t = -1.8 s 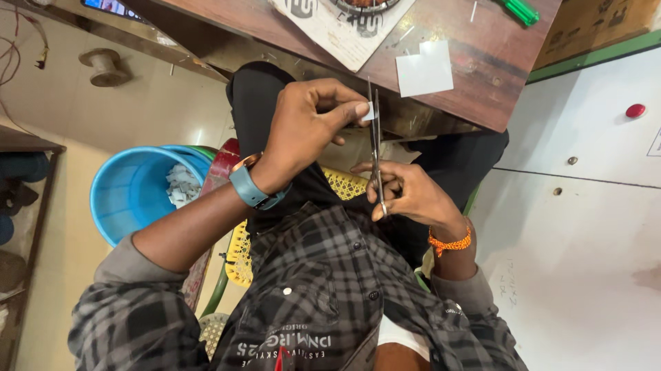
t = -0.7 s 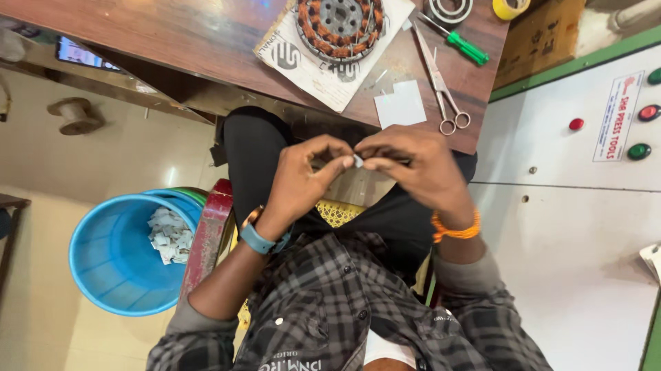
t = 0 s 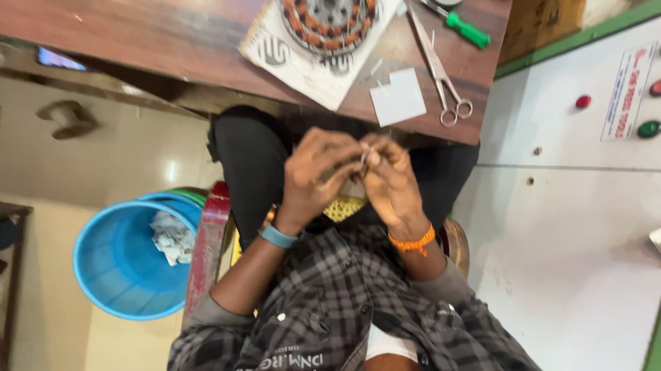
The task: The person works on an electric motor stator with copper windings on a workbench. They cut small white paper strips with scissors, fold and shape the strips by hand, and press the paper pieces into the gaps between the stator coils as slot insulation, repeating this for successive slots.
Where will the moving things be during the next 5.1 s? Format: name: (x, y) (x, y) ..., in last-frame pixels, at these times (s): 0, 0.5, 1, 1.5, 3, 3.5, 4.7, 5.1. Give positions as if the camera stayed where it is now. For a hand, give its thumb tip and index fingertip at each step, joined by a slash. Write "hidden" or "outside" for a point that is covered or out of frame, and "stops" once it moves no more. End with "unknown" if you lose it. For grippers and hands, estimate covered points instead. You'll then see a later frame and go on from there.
small white paper piece: (366, 157) (366, 166) (352, 147) (387, 183) (373, 158) (364, 62) stops
left hand: (360, 163)/(361, 142) (362, 176)/(363, 157) (352, 153)/(349, 146) (391, 187)/(394, 177) (308, 242)/(339, 254) (337, 77)/(331, 38) (350, 78)/(341, 70) (352, 72)/(345, 67)
right hand: (372, 155)/(370, 153) (375, 162)/(370, 157) (360, 144)/(353, 143) (398, 182)/(388, 177) (382, 158)/(383, 153) (366, 60)/(370, 48) (369, 66)/(368, 51) (371, 65)/(371, 54)

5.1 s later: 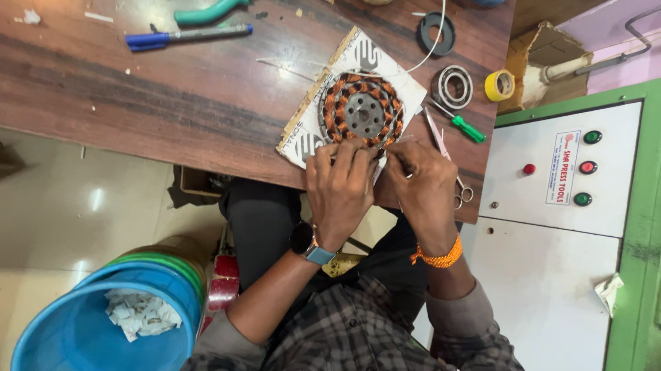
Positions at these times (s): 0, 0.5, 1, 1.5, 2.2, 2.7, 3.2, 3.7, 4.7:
left hand: (372, 159)/(366, 155) (367, 164)/(364, 153) (370, 161)/(366, 153) (368, 159)/(367, 150) (369, 169)/(366, 152) (369, 161)/(367, 152) (375, 169)/(368, 155) (370, 169)/(367, 154) (361, 168)/(364, 154)
right hand: (391, 156)/(393, 147) (393, 154)/(392, 145) (387, 159)/(390, 155) (390, 151)/(390, 151) (386, 154)/(392, 155) (391, 153)/(392, 149) (391, 149)/(387, 146) (391, 144)/(384, 142) (379, 145)/(386, 143)

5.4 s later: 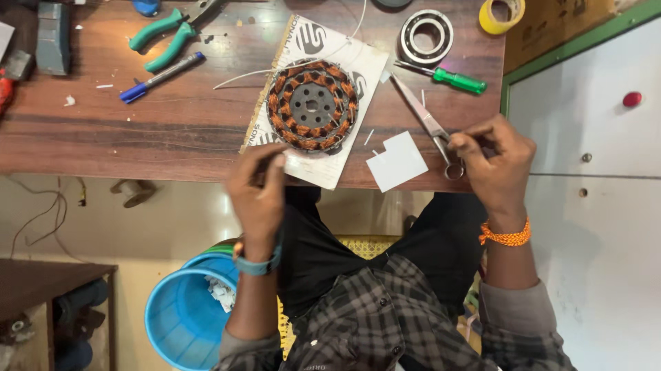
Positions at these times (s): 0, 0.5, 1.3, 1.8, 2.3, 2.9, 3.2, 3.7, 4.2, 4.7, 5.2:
steel scissors: (431, 126) (431, 126) (431, 126) (431, 126) (431, 126) (435, 144) (446, 163) (414, 262) (384, 234) (389, 232) (440, 216)
notched white paper sheet: (398, 163) (398, 163) (393, 202) (155, 86) (185, 119) stops
small white paper piece: (384, 76) (381, 80) (405, 147) (420, 188) (389, 228) (344, 196) (345, 198) (368, 210) (368, 207) (371, 206) (362, 202)
left hand: (284, 155)/(283, 144) (265, 147)/(261, 140) (368, 210)/(377, 198) (146, 104)/(110, 79) (386, 238)/(385, 213) (339, 200)/(340, 188) (337, 200)/(342, 196) (362, 208)/(365, 204) (362, 205)/(365, 204) (365, 204)/(369, 204) (357, 202)/(363, 198)
right hand: (450, 130)/(465, 136) (406, 92)/(390, 78) (415, 162)/(413, 123) (427, 190)/(422, 188) (397, 223)/(416, 162) (463, 160)/(469, 144) (465, 192)/(479, 156) (420, 281)/(408, 245) (406, 287)/(387, 249) (411, 288)/(391, 247) (445, 259)/(437, 232)

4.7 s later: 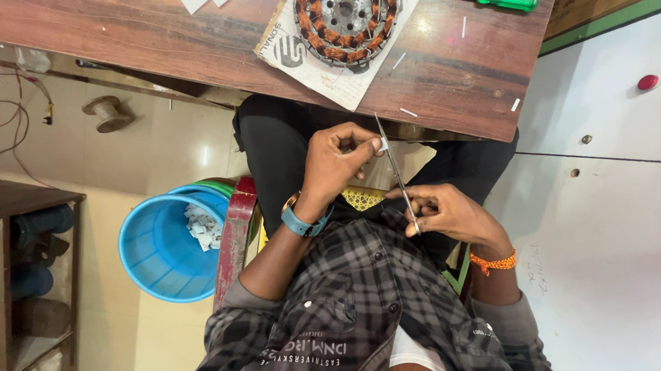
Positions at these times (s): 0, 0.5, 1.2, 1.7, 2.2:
steel scissors: (397, 173) (450, 165) (476, 67) stops
small white paper piece: (383, 144) (374, 139) (386, 174) (391, 173) (376, 171)
left hand: (377, 142)/(379, 144) (368, 138)/(374, 137) (380, 174)/(369, 102) (387, 183)/(395, 154) (374, 177)/(372, 167)
right hand: (406, 236)/(389, 196) (443, 211)/(439, 185) (405, 173)/(399, 160) (396, 171)/(390, 168) (383, 168)/(380, 169)

